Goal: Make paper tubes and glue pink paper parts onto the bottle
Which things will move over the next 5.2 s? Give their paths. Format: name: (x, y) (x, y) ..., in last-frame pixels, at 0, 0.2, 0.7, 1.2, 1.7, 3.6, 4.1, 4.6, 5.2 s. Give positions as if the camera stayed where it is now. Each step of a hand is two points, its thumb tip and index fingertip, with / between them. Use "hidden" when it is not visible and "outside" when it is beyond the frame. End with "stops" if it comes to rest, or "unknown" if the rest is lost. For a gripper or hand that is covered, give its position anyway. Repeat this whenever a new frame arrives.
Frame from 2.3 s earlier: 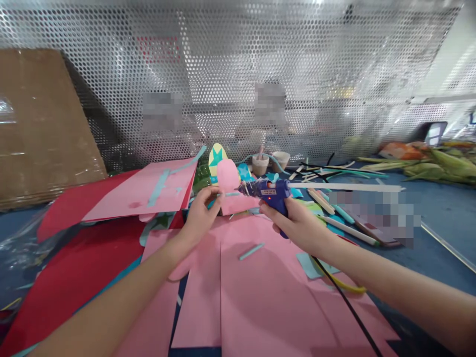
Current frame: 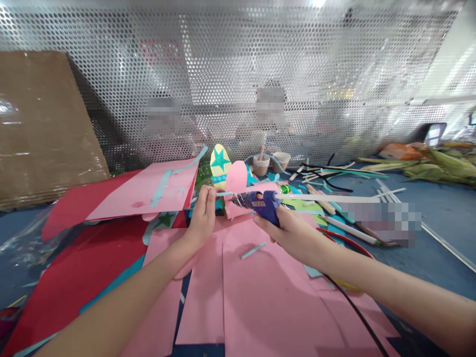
dark blue hot glue gun: (264, 204) (264, 205) (265, 203) (265, 204) (263, 205) (329, 207) (376, 246) (462, 318) hidden
thin light blue paper tube: (224, 194) (224, 194) (224, 194) (224, 195) (224, 195) (223, 195) (223, 191) (228, 198) (230, 204)
left hand: (214, 190)/(219, 197) (214, 189)/(219, 197) (214, 189)/(220, 198) (213, 190)/(220, 197) (214, 190)/(221, 197) (212, 190)/(219, 195) (212, 187)/(217, 192) (217, 194)/(221, 200) (230, 205)/(228, 203)
right hand: (254, 215)/(264, 225) (254, 215)/(264, 225) (258, 214)/(267, 223) (255, 215)/(264, 224) (254, 216)/(260, 220) (317, 205)/(315, 229) unknown

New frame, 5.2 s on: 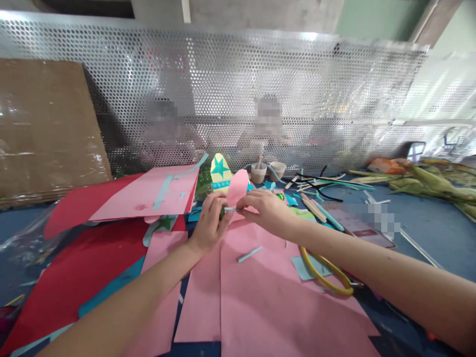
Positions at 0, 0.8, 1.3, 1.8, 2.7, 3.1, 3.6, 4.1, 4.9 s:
left hand: (230, 210)/(228, 208) (235, 211)/(230, 198) (229, 207)/(228, 201) stops

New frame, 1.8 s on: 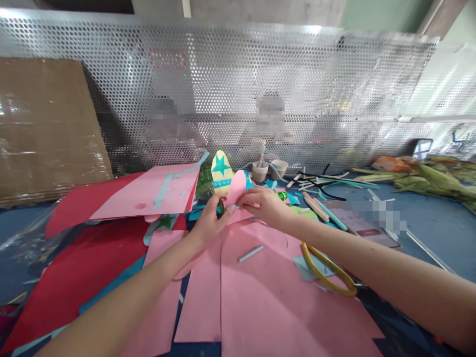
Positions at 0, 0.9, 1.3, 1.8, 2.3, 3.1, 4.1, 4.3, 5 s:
green bottle wrapped in pink paper: (242, 208) (244, 209) (243, 209) (244, 208) (244, 209) (244, 210) (252, 203) stops
right hand: (243, 205)/(237, 209) (244, 205)/(240, 207) (245, 206)/(240, 207) (247, 204)/(241, 205) (247, 205)/(241, 205) (246, 206)/(241, 206) (280, 231)/(271, 227) (347, 281)/(344, 261) (448, 327)/(451, 300)

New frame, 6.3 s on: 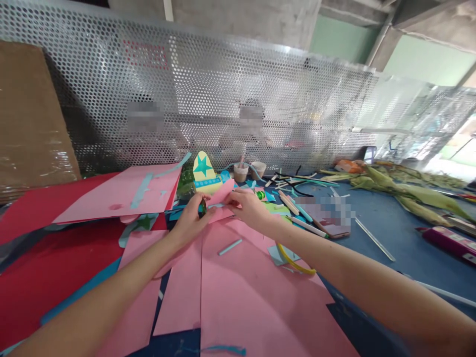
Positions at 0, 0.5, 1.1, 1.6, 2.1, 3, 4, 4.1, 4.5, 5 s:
right hand: (223, 205)/(222, 203) (231, 203)/(227, 191) (216, 206)/(217, 197) (231, 210)/(221, 204) (232, 209)/(221, 206) (233, 208)/(222, 205) (220, 211)/(220, 203) (219, 212)/(219, 203) (218, 213)/(218, 203) (236, 205)/(236, 199)

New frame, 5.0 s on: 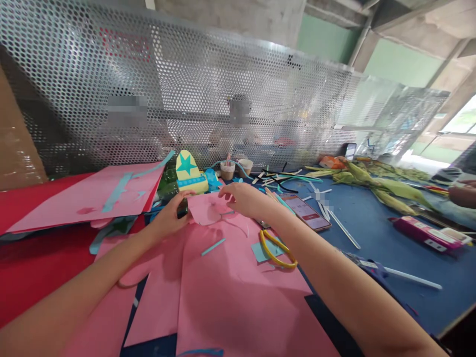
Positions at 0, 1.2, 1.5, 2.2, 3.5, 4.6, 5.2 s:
green bottle wrapped in pink paper: (210, 206) (207, 195) (207, 192) (212, 192) (208, 219) hidden (211, 237)
thin light blue paper tube: (213, 247) (236, 188) (242, 172) (234, 171) (227, 170) (226, 272) (225, 254)
left hand: (198, 212)/(197, 196) (198, 213)/(192, 189) (197, 214)/(201, 209) (201, 217)/(216, 228) (202, 231)/(207, 201) unknown
right hand: (219, 206)/(219, 199) (263, 205)/(257, 204) (250, 180)/(251, 179) (233, 182)/(233, 179) (227, 182)/(227, 184) (244, 269)/(236, 274) (240, 254)/(236, 257)

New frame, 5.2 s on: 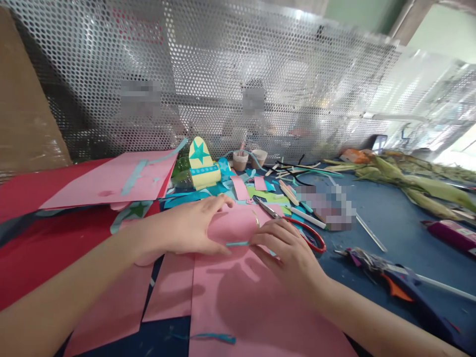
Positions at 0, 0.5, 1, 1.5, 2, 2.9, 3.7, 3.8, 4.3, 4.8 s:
green bottle wrapped in pink paper: (223, 226) (225, 226) (226, 220) (225, 220) (225, 219) (209, 229) (172, 248) (171, 249) (193, 232) (174, 179)
thin light blue paper tube: (238, 244) (240, 244) (239, 238) (239, 237) (238, 236) (227, 245) (184, 275) (189, 279) (224, 242) (201, 164)
left hand: (225, 251)/(231, 206) (229, 246)/(235, 209) (234, 239)/(235, 208) (233, 238)/(231, 205) (234, 237)/(232, 203) (215, 242)/(229, 209) (170, 266)/(202, 233) (174, 267)/(206, 227) (214, 238)/(217, 203) (187, 165)/(181, 150)
right hand: (254, 245)/(249, 248) (252, 242)/(247, 246) (257, 243)/(245, 242) (262, 246)/(244, 238) (259, 248)/(244, 238) (265, 224)/(260, 229) (231, 217)/(223, 209) (233, 216)/(226, 213) (263, 210)/(258, 217) (294, 246)/(284, 248)

